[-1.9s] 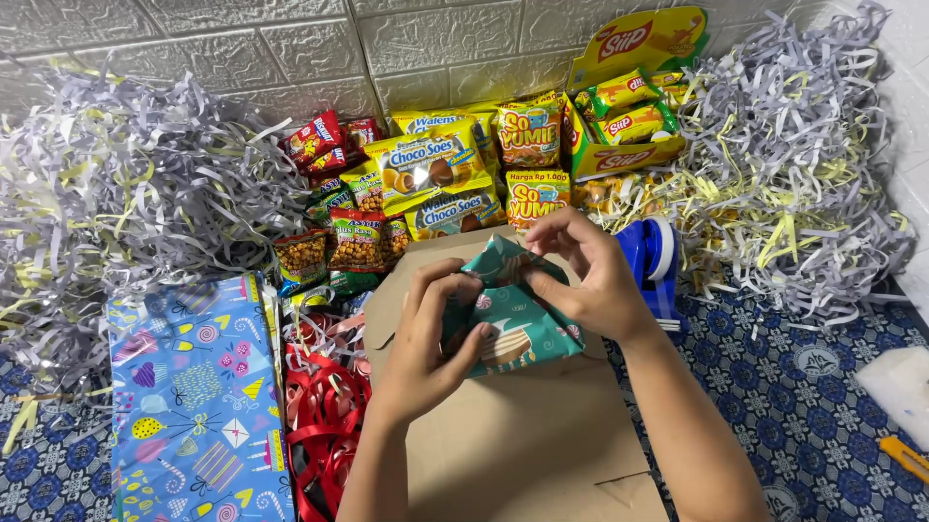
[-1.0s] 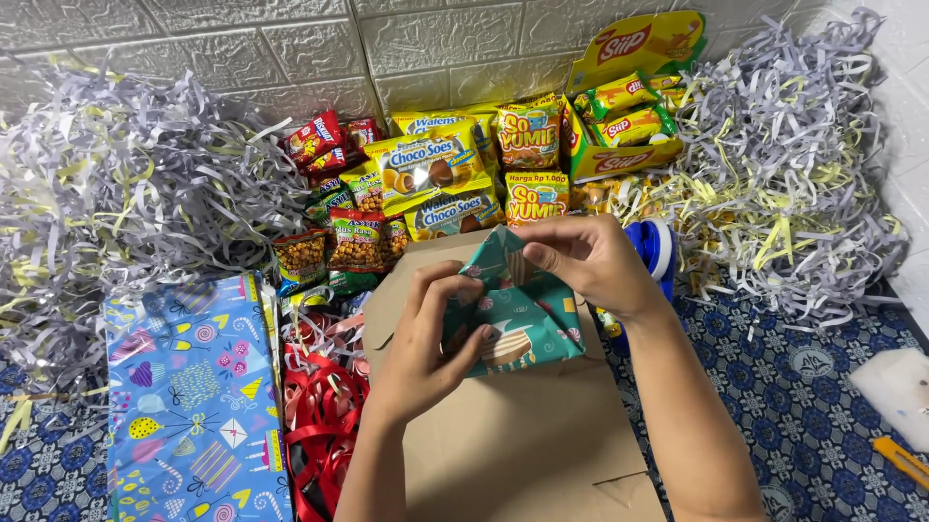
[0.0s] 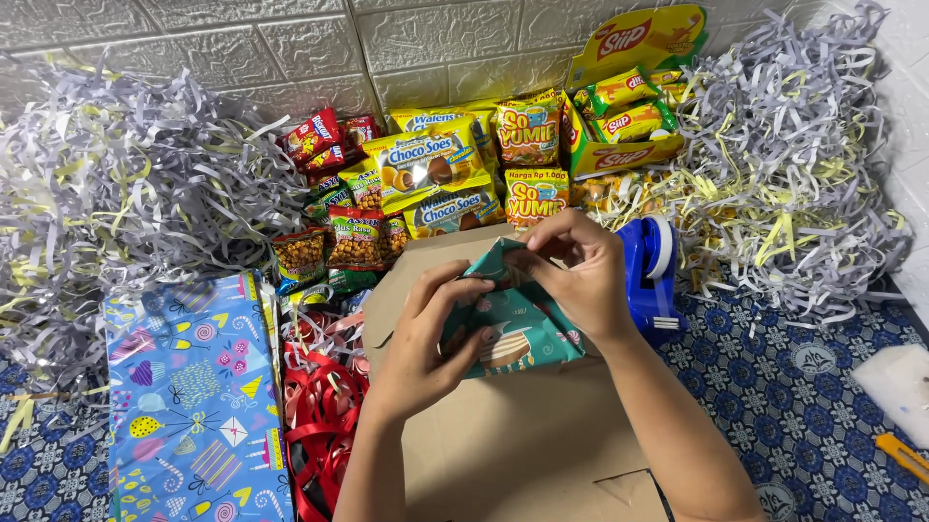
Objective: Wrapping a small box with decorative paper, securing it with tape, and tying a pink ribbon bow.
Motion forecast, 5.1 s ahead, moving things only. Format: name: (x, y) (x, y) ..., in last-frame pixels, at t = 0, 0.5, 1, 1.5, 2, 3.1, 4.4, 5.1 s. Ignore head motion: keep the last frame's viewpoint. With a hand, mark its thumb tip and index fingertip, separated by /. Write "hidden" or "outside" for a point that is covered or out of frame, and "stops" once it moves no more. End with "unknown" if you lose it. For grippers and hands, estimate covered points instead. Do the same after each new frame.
left hand: (487, 332)/(490, 284) (488, 326)/(496, 273) (488, 327)/(496, 275) (485, 323)/(492, 267) (478, 316)/(480, 297) (480, 311)/(482, 292) (491, 343)/(518, 323) (505, 353)/(515, 322)
right hand: (507, 253)/(529, 249) (503, 265)/(506, 238) (477, 248)/(487, 221) (491, 260)/(488, 198) (510, 282)/(526, 229) (524, 314)/(514, 289) (538, 337)/(527, 308) (521, 352)/(514, 320)

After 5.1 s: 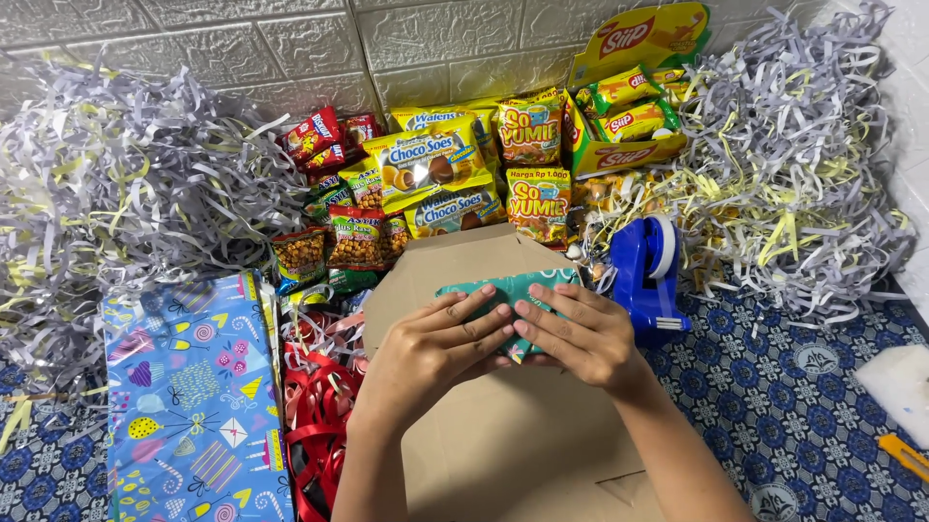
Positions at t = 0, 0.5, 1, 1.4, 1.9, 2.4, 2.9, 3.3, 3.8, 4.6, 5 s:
small box in teal wrapping paper: (509, 310) (508, 291) (506, 290) (504, 287) (509, 285) (520, 282) (516, 277) (514, 277) (513, 273) stops
left hand: (508, 356)/(518, 324) (483, 333)/(512, 318) (493, 322)/(506, 335) (485, 308)/(514, 326) (512, 323)/(526, 321) (519, 326)/(496, 261) (502, 320)/(511, 304) (493, 319)/(498, 313) (510, 310)/(527, 299) (511, 307)/(525, 306) (518, 301)/(522, 300)
right hand: (524, 354)/(516, 322) (511, 332)/(514, 324) (522, 342)/(527, 321) (556, 317)/(549, 278) (562, 303)/(562, 273) (537, 308)/(525, 321) (527, 314)/(514, 319) (519, 309)/(514, 316) (521, 312)/(522, 312) (536, 300)/(522, 307) (537, 299)/(524, 304)

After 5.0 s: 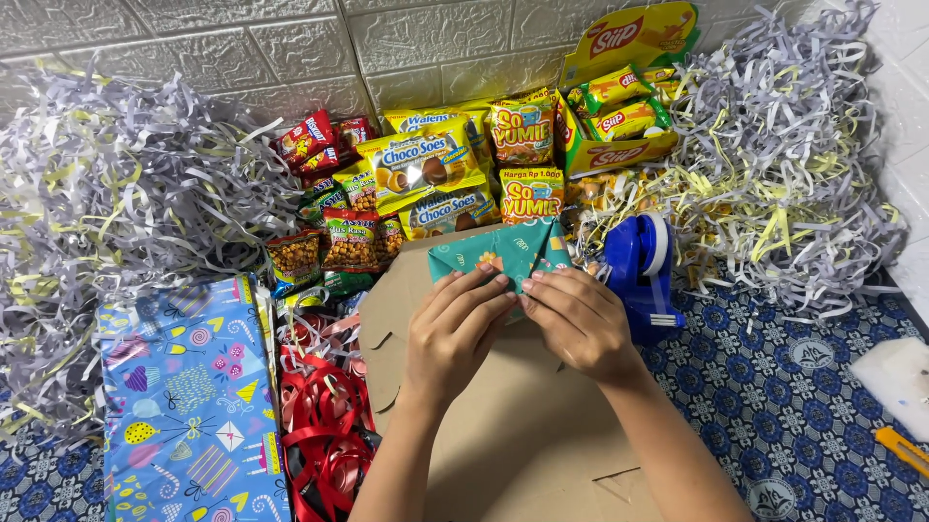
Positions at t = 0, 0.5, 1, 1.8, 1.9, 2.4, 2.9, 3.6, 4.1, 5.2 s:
piece of clear tape: hidden hidden hidden hidden hidden hidden hidden (663, 303) (665, 328) (524, 344)
left hand: (510, 298)/(513, 297) (504, 307)/(518, 304) (506, 303)/(512, 299) (497, 305)/(510, 299) (497, 305)/(511, 301) (487, 306)/(505, 298) (492, 303)/(506, 299) (492, 298)/(505, 298) (492, 298)/(504, 298) (494, 306)/(505, 301)
right hand: (527, 296)/(515, 301) (545, 293)/(531, 254) (545, 293)/(529, 251) (516, 307)/(513, 301) (518, 313)/(514, 300) (664, 325)/(681, 310) (658, 307)/(652, 309) (676, 318)/(672, 310) (669, 342)/(661, 335) (529, 354)/(521, 341)

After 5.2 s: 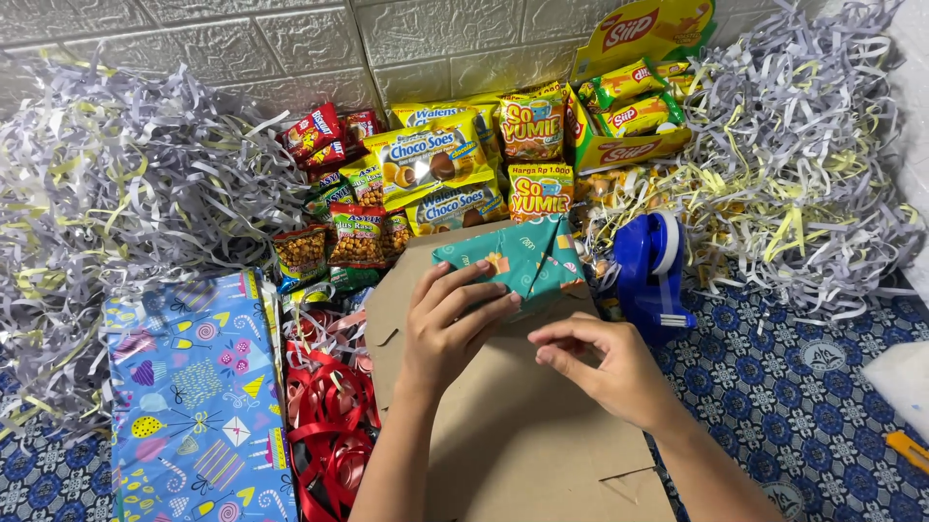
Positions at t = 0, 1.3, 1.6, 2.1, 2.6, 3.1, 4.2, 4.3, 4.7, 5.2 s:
small box in teal wrapping paper: (509, 264) (509, 264) (509, 262) (508, 262) (511, 261) (509, 262) (528, 315) (521, 319) (529, 328) (527, 316)
piece of clear tape: (534, 344) (512, 313) (521, 310) hidden hidden hidden hidden hidden hidden hidden
left hand: (505, 305)/(516, 300) (503, 301)/(510, 299) (508, 302)/(521, 303) (495, 300)/(516, 299) (499, 300)/(520, 299) (499, 296)/(519, 291) (466, 275)/(471, 293) (441, 268)/(479, 266) (512, 362)/(483, 263) (504, 365)/(451, 309)
right hand: (539, 354)/(530, 340) (523, 313)/(535, 316) (523, 311)/(534, 312) (521, 320)/(543, 320) (521, 307)/(558, 324) (584, 313)/(607, 295) (576, 324)/(585, 269) (564, 319)/(578, 271) (571, 354)/(586, 323) (589, 286)/(554, 266)

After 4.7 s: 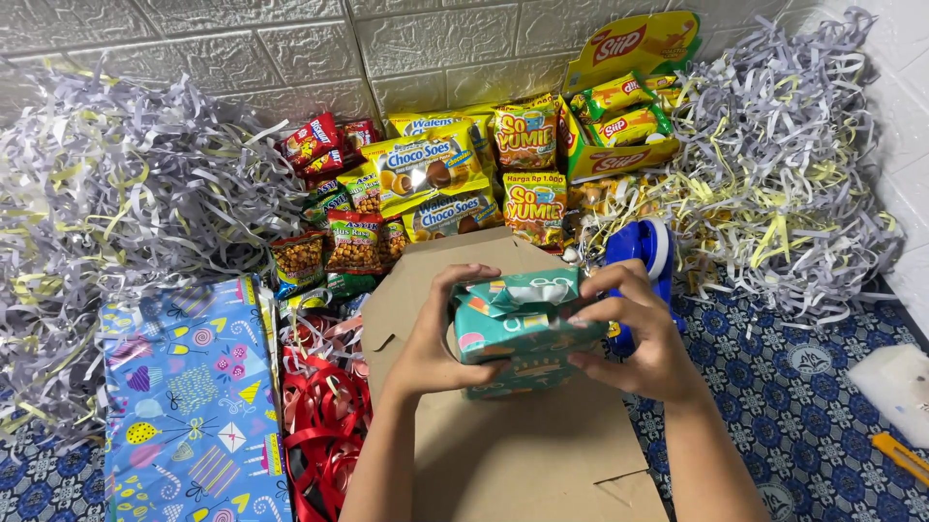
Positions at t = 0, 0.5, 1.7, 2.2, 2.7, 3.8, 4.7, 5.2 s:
small box in teal wrapping paper: (523, 331) (520, 319) (494, 296) (495, 293) (491, 325) (496, 282) (501, 276) (508, 285)
left hand: (506, 365)/(477, 268) (498, 367)/(447, 313) (516, 329)/(436, 318) (518, 340)/(455, 300) (512, 333)/(455, 297) (492, 337)/(408, 285) (479, 332)/(441, 267) (489, 346)/(448, 273)
right hand: (564, 356)/(577, 326) (580, 290)/(546, 270) (509, 277)/(541, 256) (498, 261)/(497, 259) (440, 263)/(432, 188) (526, 185)/(501, 195) (621, 212)/(585, 248) (512, 194)/(500, 210)

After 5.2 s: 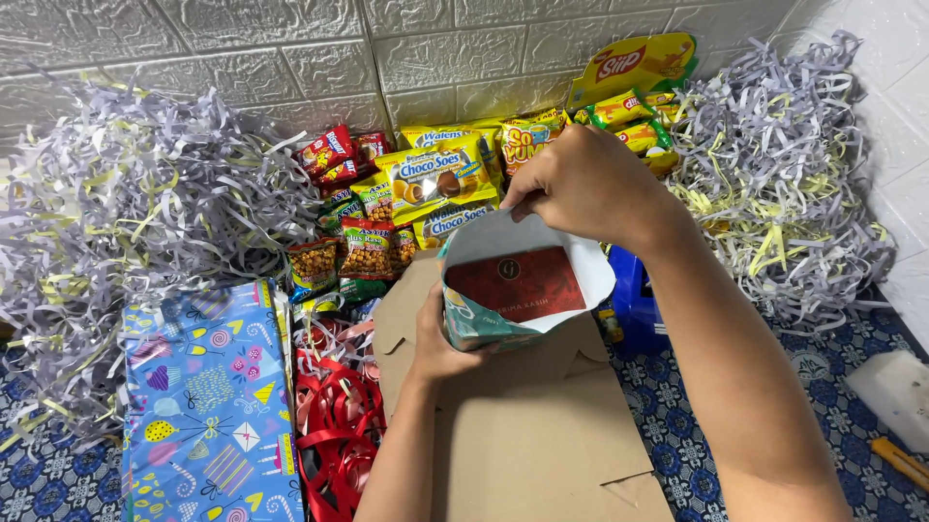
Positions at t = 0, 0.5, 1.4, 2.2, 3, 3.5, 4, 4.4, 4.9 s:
right hand: (523, 199)/(513, 214) (516, 192)/(525, 131) (554, 306)/(550, 305) (445, 235)/(447, 261) (467, 235)/(433, 204) (512, 244)/(477, 195) (575, 232)/(570, 219) (563, 214)/(562, 191) (599, 236)/(620, 223)

